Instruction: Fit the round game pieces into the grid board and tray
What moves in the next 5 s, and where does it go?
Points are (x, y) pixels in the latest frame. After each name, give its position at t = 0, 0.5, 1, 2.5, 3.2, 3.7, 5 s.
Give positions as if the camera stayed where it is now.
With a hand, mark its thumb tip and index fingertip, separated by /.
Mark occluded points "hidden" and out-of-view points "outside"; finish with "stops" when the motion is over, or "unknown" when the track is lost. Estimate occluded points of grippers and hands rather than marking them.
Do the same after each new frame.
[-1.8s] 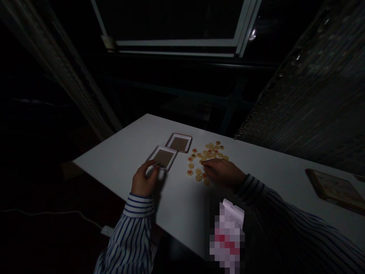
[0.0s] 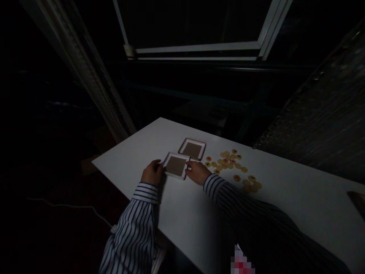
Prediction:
white shallow box tray with brown bottom: (176, 166) (175, 162) (177, 157) (195, 152) (207, 149) (222, 148) (268, 165)
left hand: (162, 166)/(162, 161) (161, 165)/(159, 159) (164, 163)/(161, 156) (178, 160)/(176, 154) (188, 159)/(185, 149) (202, 163)/(196, 148) (242, 178)/(236, 161)
right hand: (187, 170)/(184, 169) (190, 164)/(186, 158) (193, 158)/(193, 149) (215, 155)/(213, 147) (225, 164)/(222, 149) (242, 168)/(240, 151) (286, 196)/(284, 172)

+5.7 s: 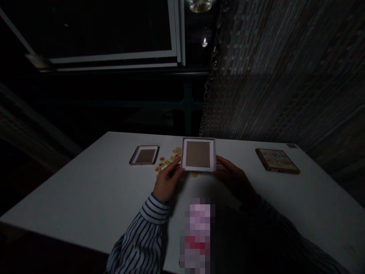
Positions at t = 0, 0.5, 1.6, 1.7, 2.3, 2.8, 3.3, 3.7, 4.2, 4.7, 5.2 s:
white shallow box tray with brown bottom: (198, 155) (207, 159) (219, 165) (222, 166) (224, 173) (225, 177) (226, 178) stops
left hand: (184, 169)/(181, 158) (193, 173)/(191, 161) (204, 177)/(204, 169) (206, 177)/(207, 169) (210, 183)/(211, 175) (211, 186)/(211, 180) (212, 187)/(213, 181) stops
right hand: (216, 173)/(213, 156) (225, 178)/(223, 162) (238, 183)/(235, 170) (241, 184)/(238, 172) (243, 189)/(239, 177) (243, 194)/(238, 180) (244, 194)/(239, 181) (244, 193)/(239, 181) (245, 193)/(240, 182) stops

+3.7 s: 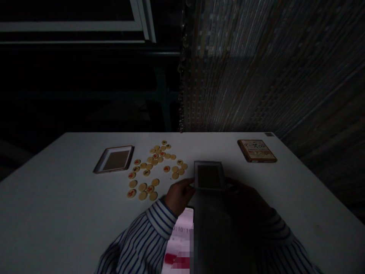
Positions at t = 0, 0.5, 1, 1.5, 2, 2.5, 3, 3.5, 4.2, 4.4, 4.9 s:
left hand: (194, 189)/(196, 180) (194, 189)/(196, 180) (195, 190)/(197, 181) (195, 190)/(198, 181) (195, 190)/(198, 181) (196, 190)/(198, 181) (185, 168)/(185, 162) (178, 159)/(180, 155) (180, 163)/(182, 160) stops
right hand: (227, 190)/(222, 177) (228, 190)/(223, 177) (228, 190)/(224, 178) (229, 191)/(225, 179) (229, 190)/(225, 179) (229, 189)/(225, 179) (237, 179)/(233, 171) (230, 159)/(225, 152) (213, 156)/(207, 150) stops

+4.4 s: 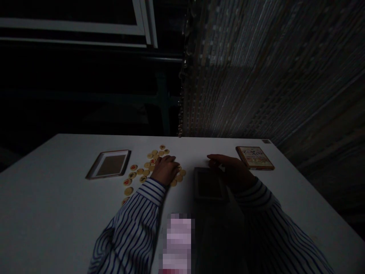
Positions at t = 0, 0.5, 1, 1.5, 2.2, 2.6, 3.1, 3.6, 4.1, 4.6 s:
round wooden game piece: hidden hidden (179, 156) (185, 156) (197, 161) (200, 164) (205, 167) (210, 165) (210, 166) (220, 169)
left hand: (179, 170)/(180, 166) (179, 168)/(180, 165) (180, 159)/(181, 154) (186, 158)/(186, 149) (200, 165)/(198, 159) (203, 166)/(200, 163) (208, 169)/(206, 167) (208, 168)/(208, 164) (209, 169)/(209, 165) (202, 176)/(202, 172)
right hand: (213, 164)/(207, 157) (212, 165)/(207, 157) (213, 165)/(208, 157) (215, 166)/(209, 158) (220, 169)/(213, 161) (220, 171)/(213, 161) (221, 172)/(213, 162) (214, 174)/(206, 167) (214, 173)/(210, 170) (223, 176)/(220, 167)

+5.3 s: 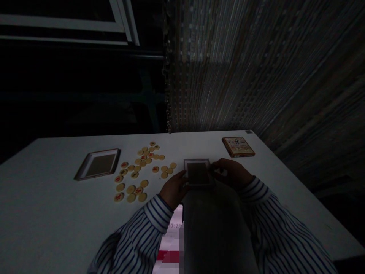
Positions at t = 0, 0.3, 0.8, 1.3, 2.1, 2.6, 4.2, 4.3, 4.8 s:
right hand: (213, 174)/(210, 169) (213, 178)/(209, 174) (210, 182)/(210, 181) (209, 180)/(209, 179) (211, 182)/(210, 184) (210, 182)/(208, 182) (211, 181)/(209, 181) (211, 181)/(209, 181) (213, 185)/(209, 180)

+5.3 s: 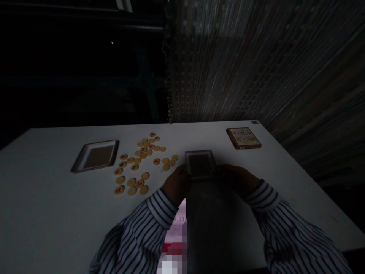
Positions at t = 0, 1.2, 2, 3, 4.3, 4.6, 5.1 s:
round wooden game piece: (166, 167) (167, 167) (165, 162) (165, 164) (168, 161) (170, 161) (184, 157)
left hand: (191, 180)/(193, 178) (168, 171)/(166, 167) (164, 164)/(165, 161) (162, 161)/(168, 164) (167, 165)/(167, 158) (169, 164)/(168, 157) (184, 162)/(182, 154)
right hand: (220, 177)/(213, 169) (181, 154)/(178, 150) (179, 156)/(176, 151) (169, 167)/(167, 162) (174, 166)/(171, 156) (185, 164)/(181, 154) (202, 162)/(196, 158)

